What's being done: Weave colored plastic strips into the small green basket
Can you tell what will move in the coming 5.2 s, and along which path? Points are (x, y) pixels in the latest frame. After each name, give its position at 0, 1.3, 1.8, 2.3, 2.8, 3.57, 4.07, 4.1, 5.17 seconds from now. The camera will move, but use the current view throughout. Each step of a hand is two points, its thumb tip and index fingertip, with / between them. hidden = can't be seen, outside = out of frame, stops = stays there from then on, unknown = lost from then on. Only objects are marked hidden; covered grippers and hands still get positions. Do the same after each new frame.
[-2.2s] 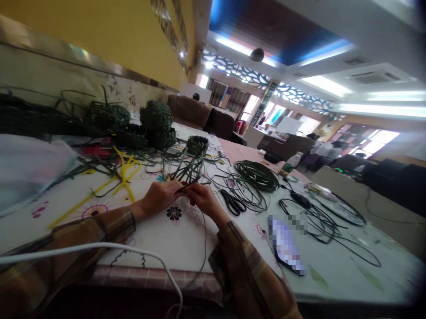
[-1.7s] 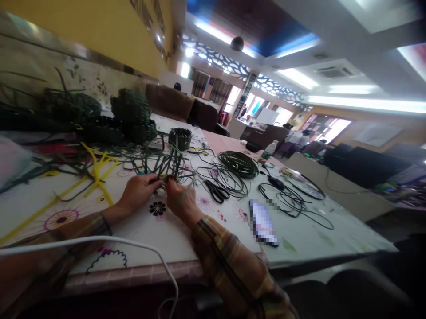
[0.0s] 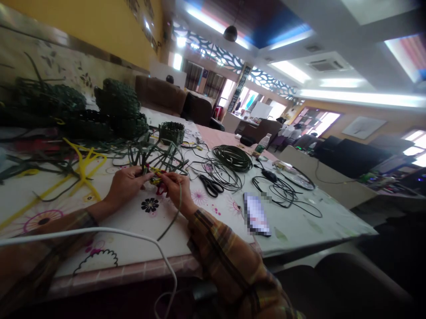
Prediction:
partly woven green basket with yellow and red strips: (155, 169) (152, 170) (152, 171) (144, 180) (146, 179) (150, 174) (149, 175) stops
left hand: (154, 175)/(149, 180) (144, 169)/(140, 174) (147, 179)/(139, 186) (131, 201)/(141, 198) (135, 199)/(139, 194) (149, 187)/(148, 187) (149, 192)/(146, 194) (149, 192)/(147, 194) (143, 191)/(140, 193)
right hand: (159, 173)/(158, 179) (151, 182)/(159, 179) (153, 192)/(155, 195) (155, 207)/(158, 205) (158, 202)/(159, 205) (157, 191)/(167, 200) (157, 188)/(165, 199) (157, 189)/(165, 200) (154, 180)/(165, 189)

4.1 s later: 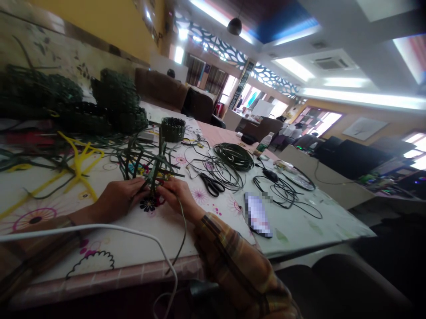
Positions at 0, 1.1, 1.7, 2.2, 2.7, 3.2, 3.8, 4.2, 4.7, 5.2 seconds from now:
right hand: (156, 187)/(165, 199) (154, 178)/(165, 188) (165, 138)/(155, 149) (173, 135)/(183, 127) (141, 189)/(149, 194) (146, 190)/(150, 185) (162, 192)/(160, 198) (165, 193)/(161, 196) (164, 183)/(163, 187) (165, 175)/(163, 178)

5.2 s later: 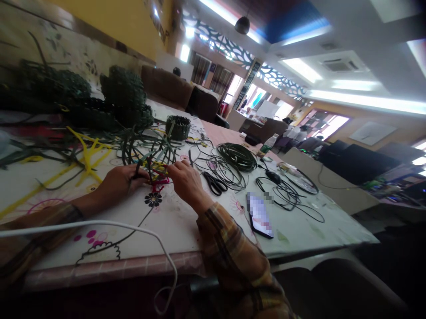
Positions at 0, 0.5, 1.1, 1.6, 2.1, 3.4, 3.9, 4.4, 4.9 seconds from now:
right hand: (170, 172)/(167, 174) (159, 180)/(156, 179) (163, 183)/(161, 183) (163, 185)/(159, 187) (152, 187)/(148, 185) (157, 184)/(152, 185) (158, 184)/(153, 188) (160, 185)/(155, 188) (163, 179)/(157, 179)

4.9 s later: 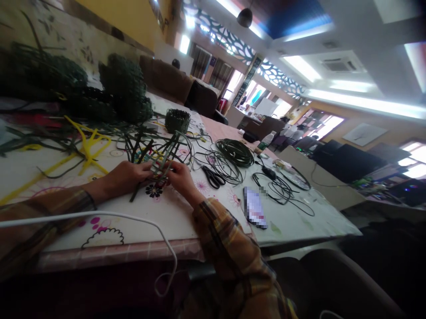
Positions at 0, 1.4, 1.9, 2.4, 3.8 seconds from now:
left hand: (153, 180)/(152, 180) (155, 168)/(149, 170) stops
right hand: (164, 171)/(158, 171) (164, 173)/(158, 174) (159, 179)/(160, 181) (155, 190)/(157, 196) (162, 171)/(165, 176)

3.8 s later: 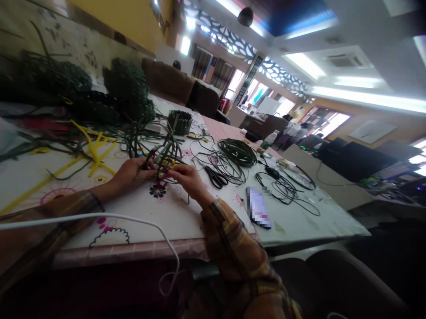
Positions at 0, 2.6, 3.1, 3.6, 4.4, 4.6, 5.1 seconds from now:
partly woven green basket with yellow and red strips: (158, 159) (147, 150) (149, 152) (148, 153) (166, 148) (162, 147) (158, 151)
left hand: (157, 171)/(154, 171) (151, 163)/(145, 166) (151, 164)/(146, 167) (151, 163)/(146, 166) (136, 142)/(139, 137) (140, 146)/(138, 137) (146, 151)/(144, 152)
right hand: (166, 172)/(168, 176) (150, 170)/(148, 168) (157, 169)/(153, 168) (153, 173)/(154, 173) (177, 162)/(177, 165) (175, 163)/(175, 165) (170, 166)/(171, 168)

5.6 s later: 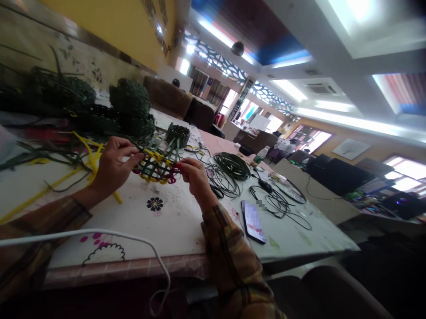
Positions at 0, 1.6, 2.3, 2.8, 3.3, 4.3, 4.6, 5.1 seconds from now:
partly woven green basket with yellow and red strips: (156, 166) (155, 170) (177, 153) (193, 149) (169, 164) (197, 147) (156, 171) (157, 171)
bunch of yellow plastic strips: (93, 159) (93, 159) (93, 159) (93, 159) (93, 159) (108, 148) (105, 160) (105, 160)
right hand: (177, 165)/(179, 166) (165, 169)/(167, 172) (194, 161)/(201, 163) (213, 154)/(215, 156) (194, 160)/(194, 162) (192, 165)/(185, 169) (156, 193)/(154, 198) (154, 196)/(153, 197)

